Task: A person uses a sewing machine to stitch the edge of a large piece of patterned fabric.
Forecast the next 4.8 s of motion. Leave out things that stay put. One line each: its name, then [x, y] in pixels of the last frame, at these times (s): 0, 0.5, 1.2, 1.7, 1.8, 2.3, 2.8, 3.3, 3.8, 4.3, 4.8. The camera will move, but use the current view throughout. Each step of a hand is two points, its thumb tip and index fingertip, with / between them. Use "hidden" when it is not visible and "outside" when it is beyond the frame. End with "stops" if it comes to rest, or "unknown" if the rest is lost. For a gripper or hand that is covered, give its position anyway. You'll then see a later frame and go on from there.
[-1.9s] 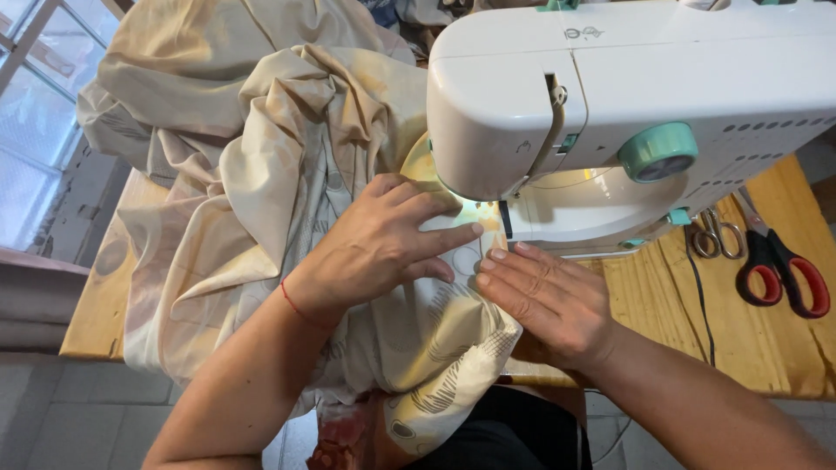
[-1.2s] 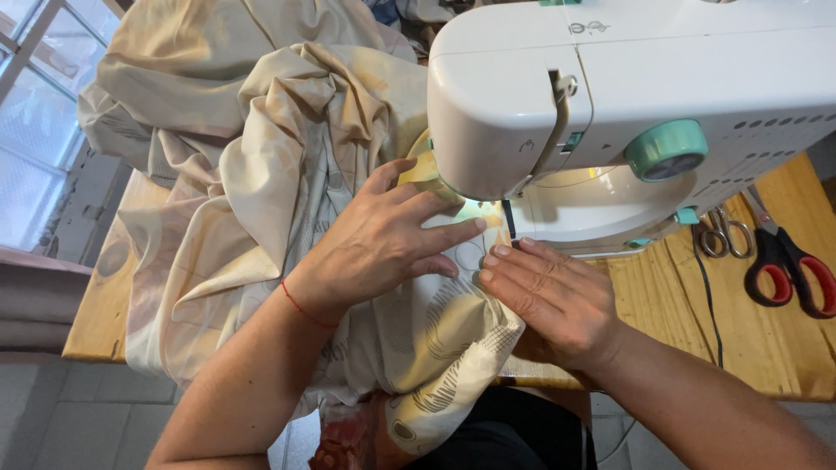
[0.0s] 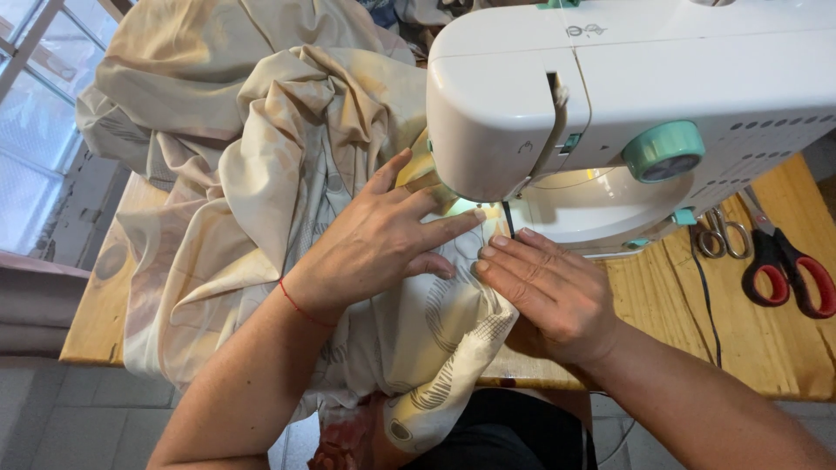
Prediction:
left hand: [450, 274]/[481, 214] [452, 279]/[480, 217] [463, 295]/[480, 216] [463, 293]/[480, 216] [463, 293]/[481, 218] [456, 285]/[481, 214] [448, 282]/[485, 213] [465, 291]/[480, 214] [459, 287]/[481, 214] [453, 286]/[483, 214] [456, 296]/[483, 218]
right hand: [496, 283]/[480, 267] [492, 278]/[479, 262] [492, 273]/[480, 256] [496, 270]/[477, 252] [497, 268]/[479, 252] [500, 265]/[478, 249] [502, 262]/[478, 247] [501, 257]/[479, 243] stops

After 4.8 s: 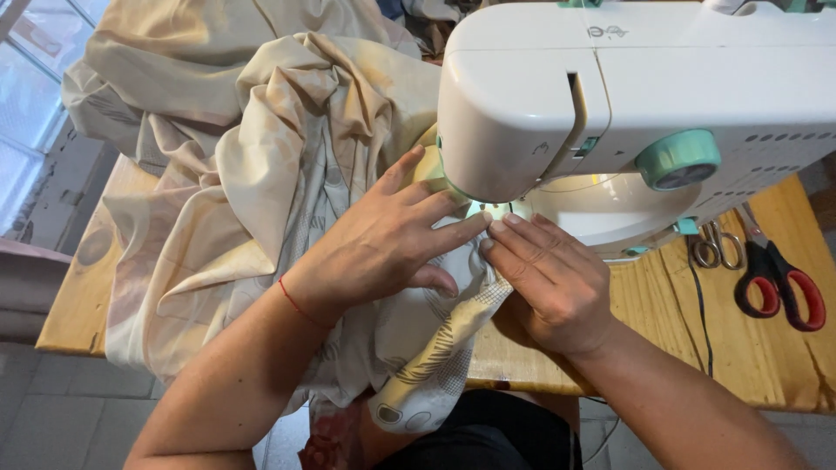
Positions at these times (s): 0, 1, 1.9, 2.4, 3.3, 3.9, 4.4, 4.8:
large cream patterned fabric: [310, 197] [310, 193] [310, 194] [314, 226] [310, 243] stops
left hand: [454, 296]/[486, 218] [454, 278]/[489, 213] [444, 277]/[485, 214] [483, 346]/[451, 286] [496, 449]/[482, 419] [469, 357]/[430, 306] [460, 335]/[441, 364] [491, 346]/[475, 378]
right hand: [505, 258]/[486, 245] [505, 253]/[486, 242] [504, 257]/[483, 243] [522, 302]/[531, 265] [509, 401]/[481, 386] [463, 421]/[461, 404] [460, 419]/[458, 400] [443, 422]/[452, 425]

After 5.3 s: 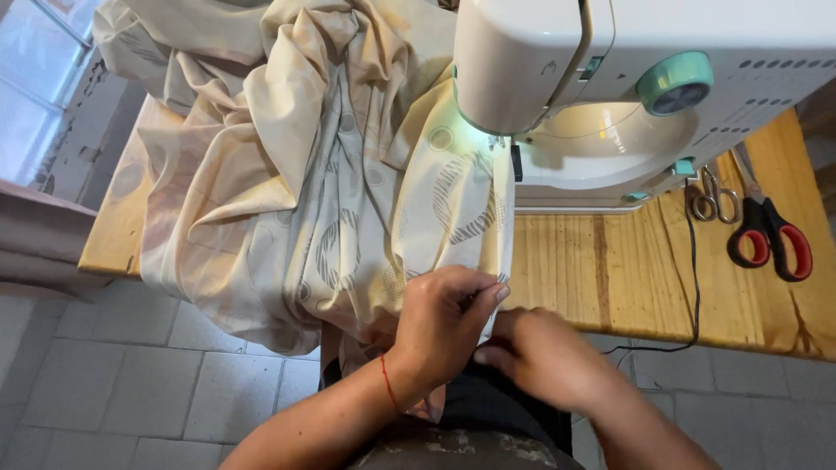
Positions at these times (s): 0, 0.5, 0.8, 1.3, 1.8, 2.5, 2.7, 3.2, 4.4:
large cream patterned fabric: [337, 167] [333, 169] [333, 168] [335, 170] [336, 166] [338, 164] [336, 167] [334, 154] [334, 146]
left hand: [498, 290]/[484, 311] [525, 286]/[515, 290] [525, 311]/[547, 290] [547, 199]/[540, 203] [547, 220]/[526, 209] [499, 211]/[499, 222] [492, 209]/[491, 222] [497, 222]/[478, 234] [498, 227]/[494, 224]
right hand: [482, 356]/[478, 349] [555, 212]/[556, 208] [537, 263]/[544, 254] [522, 289]/[562, 256] [552, 283]/[569, 265] [480, 333]/[477, 303] [501, 294]/[505, 269] [353, 319]/[311, 299] [500, 179]/[491, 165]

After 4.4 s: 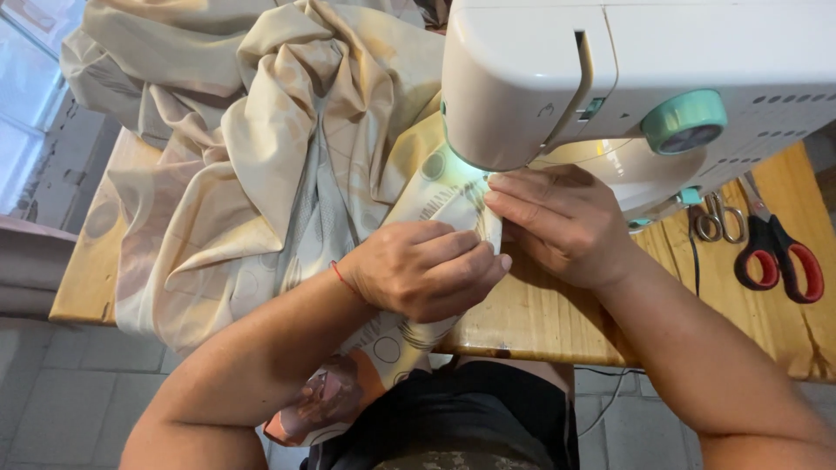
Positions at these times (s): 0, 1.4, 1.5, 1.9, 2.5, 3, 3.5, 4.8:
left hand: [497, 271]/[493, 265] [502, 278]/[500, 268] [503, 281]/[501, 268] [500, 280]/[503, 267] [495, 258]/[493, 245] [494, 249]/[495, 240] [489, 242]/[499, 237] [493, 269]/[498, 255]
right hand: [497, 215]/[487, 200] [506, 202]/[505, 208] [505, 210]/[504, 214] [505, 220]/[493, 215] [505, 211]/[498, 213] [507, 215]/[498, 214] [513, 208]/[497, 208] [508, 216]/[493, 217]

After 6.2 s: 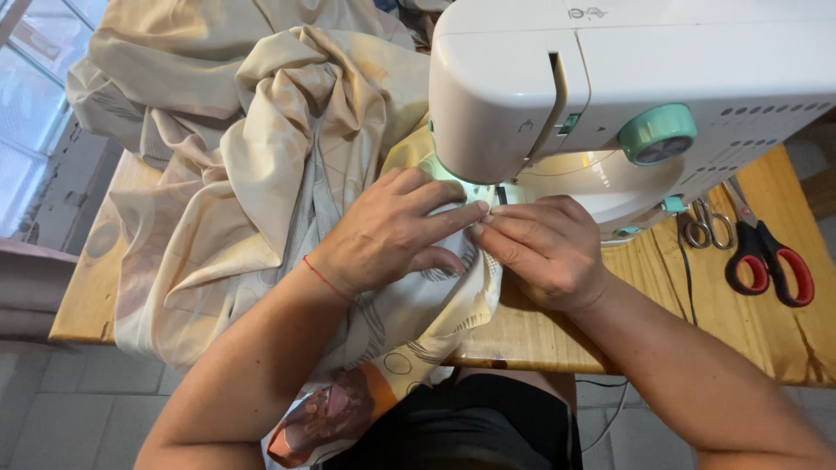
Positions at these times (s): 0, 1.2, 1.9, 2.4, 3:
large cream patterned fabric: [312, 204] [313, 201] [313, 200] [312, 200] [318, 227]
left hand: [465, 274]/[490, 202] [449, 270]/[479, 199] [448, 271]/[477, 198] [451, 275]/[476, 196] [505, 351]/[470, 307]
right hand: [490, 242]/[476, 229] [493, 227]/[478, 221] [495, 222]/[478, 218] [500, 220]/[476, 214] [483, 230]/[473, 213]

